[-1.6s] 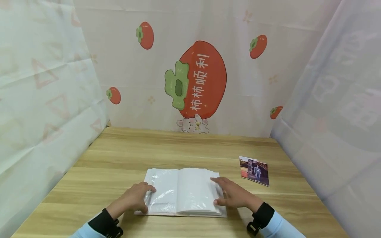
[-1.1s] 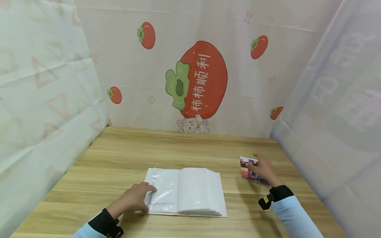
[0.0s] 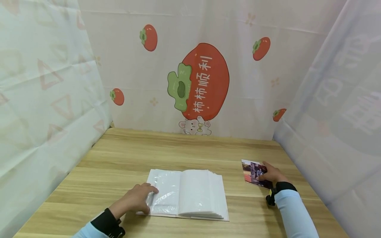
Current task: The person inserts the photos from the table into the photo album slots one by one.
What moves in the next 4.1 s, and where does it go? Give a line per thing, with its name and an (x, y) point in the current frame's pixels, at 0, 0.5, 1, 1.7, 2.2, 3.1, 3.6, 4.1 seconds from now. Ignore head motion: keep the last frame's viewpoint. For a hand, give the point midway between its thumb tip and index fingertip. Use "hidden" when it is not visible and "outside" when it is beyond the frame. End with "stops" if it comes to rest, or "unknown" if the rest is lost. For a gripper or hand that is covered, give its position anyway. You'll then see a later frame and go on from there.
dark purple photo of a person in blue: (260, 175) (259, 175) (259, 175) (260, 171) (258, 174) (243, 162) (219, 156) (201, 153)
right hand: (259, 171) (259, 171) (257, 171) (261, 167) (263, 167) (248, 155) (225, 150) (209, 149)

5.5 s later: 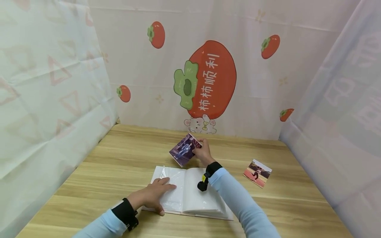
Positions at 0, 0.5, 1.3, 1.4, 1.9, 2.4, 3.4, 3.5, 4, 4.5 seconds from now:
dark purple photo of a person in blue: (186, 150) (179, 154) (179, 156) (178, 157) (177, 159) (176, 163) (170, 179) (169, 181) (168, 186) (168, 185)
left hand: (167, 202) (167, 202) (161, 205) stops
right hand: (193, 146) (185, 148) (183, 150) (183, 150) (182, 152) (178, 156) (175, 169) (174, 170) (174, 173) (182, 167)

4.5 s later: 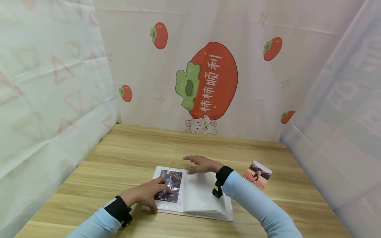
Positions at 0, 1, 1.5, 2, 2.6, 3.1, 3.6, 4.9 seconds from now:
left hand: (161, 204) (160, 204) (161, 204) (168, 203) (185, 210) stops
right hand: (183, 167) (210, 191) (212, 198) (213, 199) (214, 200) (215, 195) (249, 164) (262, 172)

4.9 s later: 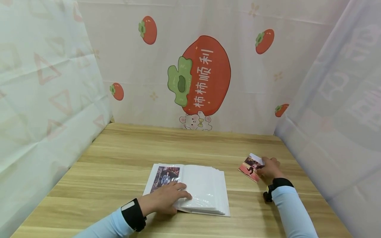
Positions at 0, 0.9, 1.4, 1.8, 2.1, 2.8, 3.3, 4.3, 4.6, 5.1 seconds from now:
photo of a runner on a red track: (252, 167) (253, 164) (251, 155) (237, 150) (230, 148) (214, 150) (208, 151) (205, 153) (203, 153) (202, 152)
left hand: (180, 206) (182, 207) (183, 207) (188, 207) stops
right hand: (258, 166) (263, 159) (260, 153) (246, 148) (239, 147) (223, 148) (216, 149) (212, 146) (209, 143) (207, 141)

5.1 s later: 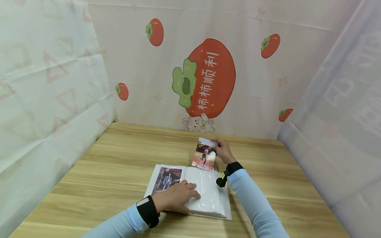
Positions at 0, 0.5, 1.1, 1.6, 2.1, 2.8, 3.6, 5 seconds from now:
photo of a runner on a red track: (205, 154) (204, 156) (202, 162) (202, 167) (202, 172) (200, 181) (200, 186) (199, 186)
right hand: (210, 143) (207, 145) (205, 150) (204, 156) (204, 161) (202, 167) (202, 171) (216, 191)

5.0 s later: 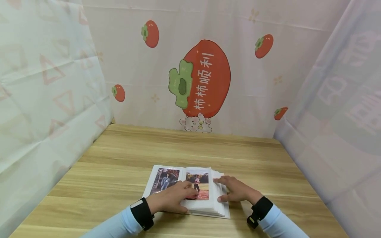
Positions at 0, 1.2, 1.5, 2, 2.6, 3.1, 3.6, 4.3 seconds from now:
white photo album: (183, 191) (183, 191) (184, 191) (183, 191) (183, 191) (183, 189) (187, 189) (201, 190)
left hand: (190, 204) (159, 172) (157, 173) (154, 167) (147, 174) (149, 171) (151, 181) (185, 186)
right hand: (213, 190) (213, 191) (212, 191) (212, 191) (212, 191) (214, 191) (221, 196) (224, 198)

